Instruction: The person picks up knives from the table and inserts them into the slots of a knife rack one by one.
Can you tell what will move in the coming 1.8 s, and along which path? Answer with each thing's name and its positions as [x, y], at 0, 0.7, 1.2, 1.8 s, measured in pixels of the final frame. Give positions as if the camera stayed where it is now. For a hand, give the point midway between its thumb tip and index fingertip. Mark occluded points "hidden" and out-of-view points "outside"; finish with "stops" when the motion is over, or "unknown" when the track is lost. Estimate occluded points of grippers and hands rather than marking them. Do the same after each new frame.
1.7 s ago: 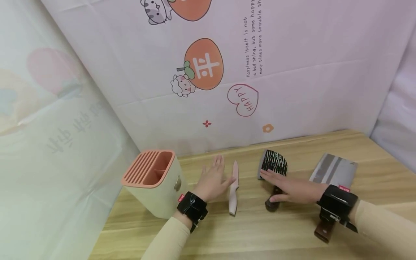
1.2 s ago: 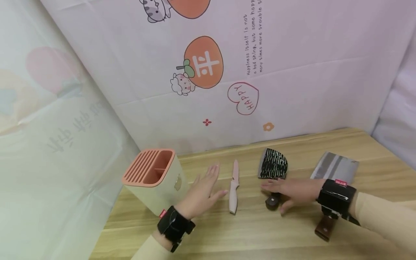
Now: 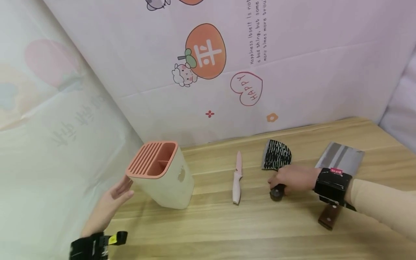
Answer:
black patterned cleaver with dark handle: [277, 166] [274, 165] [270, 154] [243, 130]
left hand: [136, 181] [146, 172] stops
right hand: [282, 191] [278, 187] [272, 172] [245, 135]

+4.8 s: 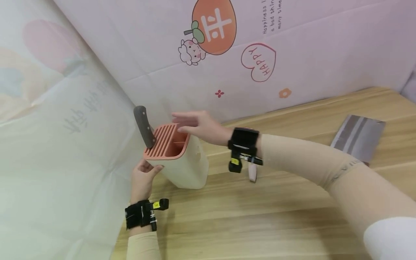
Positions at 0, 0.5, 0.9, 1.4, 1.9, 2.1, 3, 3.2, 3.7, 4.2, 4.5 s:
steel cleaver with brown wooden handle: [356, 147] [356, 147] [356, 147] [356, 147] [356, 147] [356, 146] [358, 142] [356, 133] [333, 123] [286, 114] [258, 93]
right hand: [178, 123] [239, 144] [291, 173] [347, 199] [350, 193] [351, 195] [350, 182] [348, 169] [337, 142] [314, 78] [303, 34]

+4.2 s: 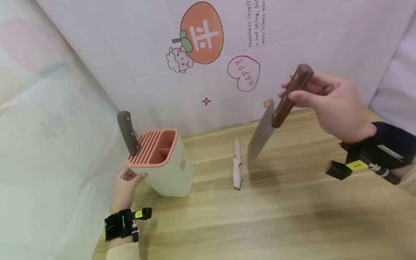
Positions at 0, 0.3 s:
steel cleaver with brown wooden handle: [268, 123] [243, 102]
right hand: [293, 89] [283, 50]

